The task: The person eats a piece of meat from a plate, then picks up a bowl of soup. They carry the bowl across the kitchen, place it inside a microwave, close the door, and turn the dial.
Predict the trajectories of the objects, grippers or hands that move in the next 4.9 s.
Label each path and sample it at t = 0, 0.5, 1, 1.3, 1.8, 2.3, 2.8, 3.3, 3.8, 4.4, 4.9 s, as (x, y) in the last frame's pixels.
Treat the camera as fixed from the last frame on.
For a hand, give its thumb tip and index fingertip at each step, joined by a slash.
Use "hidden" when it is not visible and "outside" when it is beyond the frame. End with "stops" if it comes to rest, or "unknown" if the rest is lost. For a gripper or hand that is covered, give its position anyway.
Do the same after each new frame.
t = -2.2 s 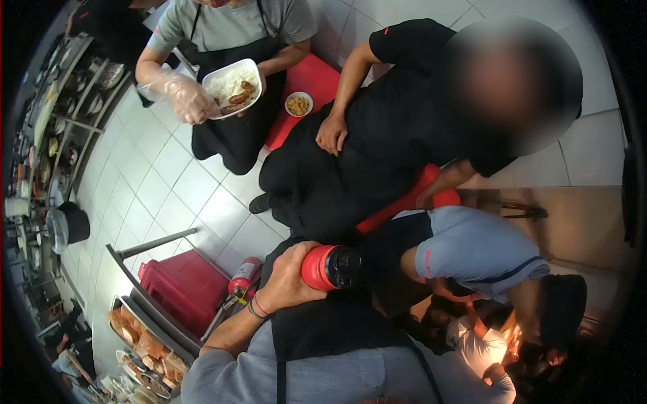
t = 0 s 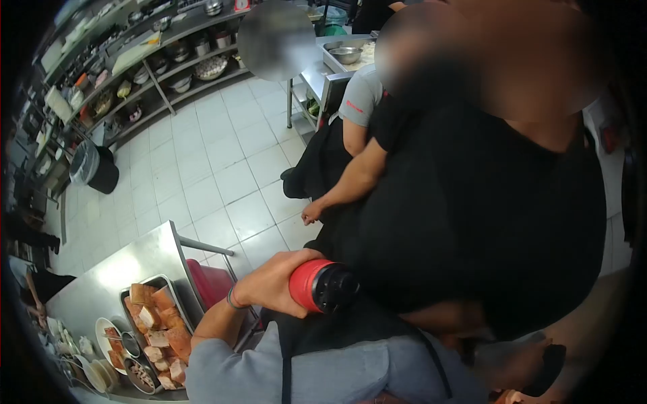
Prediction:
red water bottle with black lid: (318, 285) (205, 294) (129, 309) (140, 264) (126, 219) (142, 208) (173, 136) (152, 106) (132, 121) (119, 130) (94, 158)
left hand: (312, 314)/(325, 262) (250, 345)/(215, 261) (123, 340)/(71, 250) (123, 286)/(95, 216) (124, 216)/(115, 194) (149, 196)/(113, 176) (187, 133)/(158, 116) (162, 105)/(147, 93) (143, 117)/(122, 110) (127, 130)/(116, 127) (102, 153)/(91, 159)

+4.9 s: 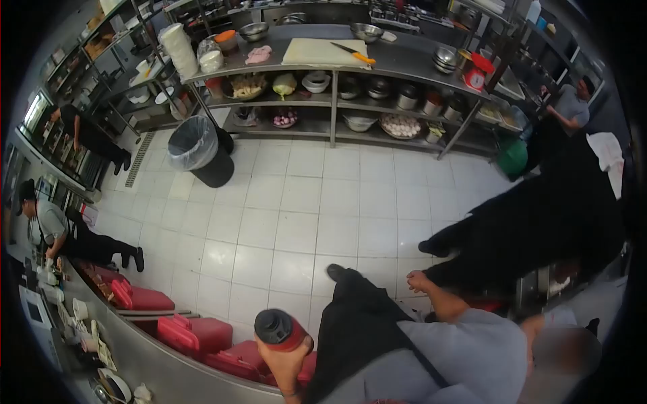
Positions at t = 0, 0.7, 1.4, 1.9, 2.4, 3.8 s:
red water bottle with black lid: (282, 332) (145, 274) (104, 240) (94, 180) (95, 164) (120, 97)
left hand: (308, 339)/(270, 322) (161, 276)/(141, 267) (110, 242)/(100, 234) (100, 179)/(95, 178) (98, 163)/(95, 163) (121, 98)/(120, 95)
right hand: (408, 283)/(406, 279) (249, 197)/(246, 195) (258, 240)/(261, 242) (191, 187)/(192, 186) (191, 179)/(193, 180) (175, 126)/(179, 126)

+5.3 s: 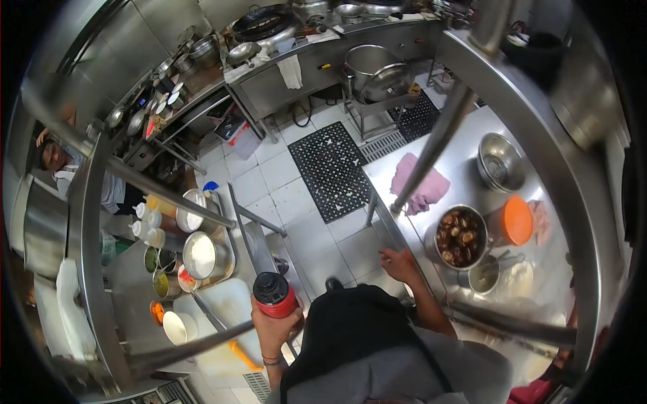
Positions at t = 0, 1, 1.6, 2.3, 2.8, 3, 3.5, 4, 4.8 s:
red water bottle with black lid: (275, 297) (233, 162) (238, 87) (239, 67) (257, 64) (267, 67) (290, 71) (321, 74) (367, 116)
left hand: (300, 309)/(272, 290) (245, 165)/(229, 163) (246, 89)/(233, 87) (239, 73)/(242, 64) (251, 73)/(262, 60) (259, 75)/(273, 64) (281, 79)/(295, 69) (311, 77)/(328, 72) (361, 118)/(373, 119)
right hand: (381, 262)/(381, 252) (297, 154)/(294, 150) (287, 86)/(284, 83) (247, 69)/(252, 65) (248, 67)/(270, 52) (256, 71)/(281, 56) (356, 125)/(377, 124) (400, 164)/(414, 179) (403, 170)/(414, 183)

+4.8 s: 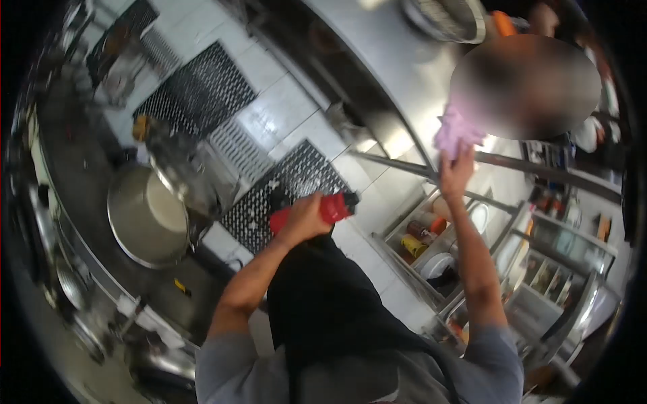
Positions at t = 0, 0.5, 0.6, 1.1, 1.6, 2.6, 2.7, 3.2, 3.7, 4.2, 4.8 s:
red water bottle with black lid: (318, 210) (351, 133) (360, 124) (384, 124) (379, 118) (377, 105) (376, 105) (387, 109) (371, 102) (391, 103) (403, 129)
left hand: (329, 219)/(322, 198) (375, 144)/(368, 122) (384, 137)/(380, 114) (405, 142)/(407, 123) (399, 135)/(400, 114) (409, 116)/(410, 101) (411, 112)/(412, 98) (381, 118)/(383, 113) (365, 100)/(365, 99) (393, 114)/(397, 99) (405, 142)/(408, 126)

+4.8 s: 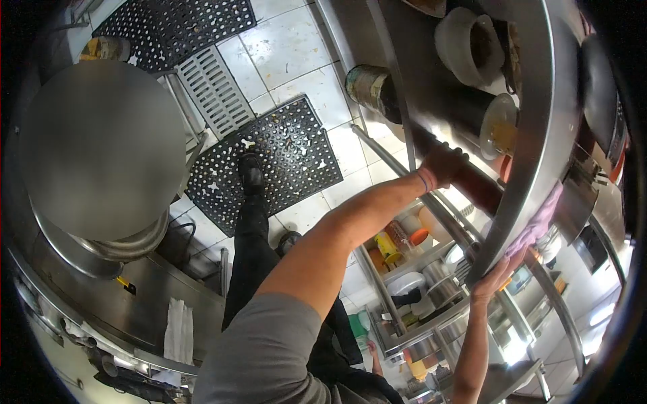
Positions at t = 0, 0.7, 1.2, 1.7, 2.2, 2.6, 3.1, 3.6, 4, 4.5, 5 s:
red water bottle with black lid: (468, 179) (451, 170) stops
white square plate of saucy meat: (477, 46) (481, 48) (471, 98) (442, 214) (421, 271) (352, 218) (259, 172) (260, 174) (292, 225) (335, 364) outside
small piece of meat: hidden hidden hidden hidden hidden hidden hidden hidden hidden (335, 278) (298, 321)
left hand: (449, 176)/(462, 159) (479, 50)/(473, 37) (412, 85)/(422, 85) (361, 187)/(376, 171) (342, 267)/(354, 242) (287, 216)/(296, 188) (218, 182)/(233, 163) (216, 185)/(233, 169) (224, 229)/(230, 189) (236, 310)/(220, 259) (222, 347)/(200, 297)
right hand: (508, 259)/(526, 243) (507, 259)/(526, 244) (504, 255)/(525, 240) (504, 252)/(526, 240) (504, 255)/(527, 244) (502, 268)/(521, 264) (394, 184)/(397, 171) (357, 167)/(352, 154) (371, 202)/(380, 186) (314, 281)/(372, 274) (300, 326)/(336, 342)

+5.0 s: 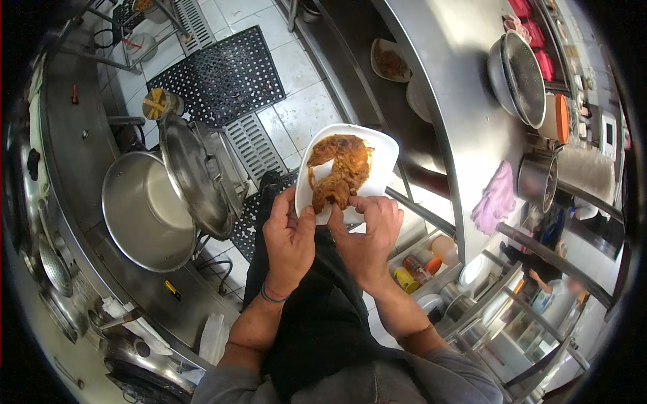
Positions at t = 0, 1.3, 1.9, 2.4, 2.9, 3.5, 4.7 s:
white square plate of saucy meat: (346, 174) (345, 175) (350, 182) (342, 176) (288, 197) (254, 280) (244, 330)
small piece of meat: (339, 198) (387, 184) hidden hidden hidden hidden hidden
left hand: (309, 205)/(304, 186) (312, 204)/(309, 187) (312, 206)/(318, 189) (299, 199)/(307, 181) (247, 201)/(252, 187) (226, 293)/(230, 285) (233, 345)/(226, 332)
right hand: (339, 210)/(353, 201) (391, 194)/(388, 194) (418, 205)/(419, 202) (411, 207)/(410, 205) (388, 205)/(389, 205) (367, 228)/(368, 219) (343, 284)/(345, 272)

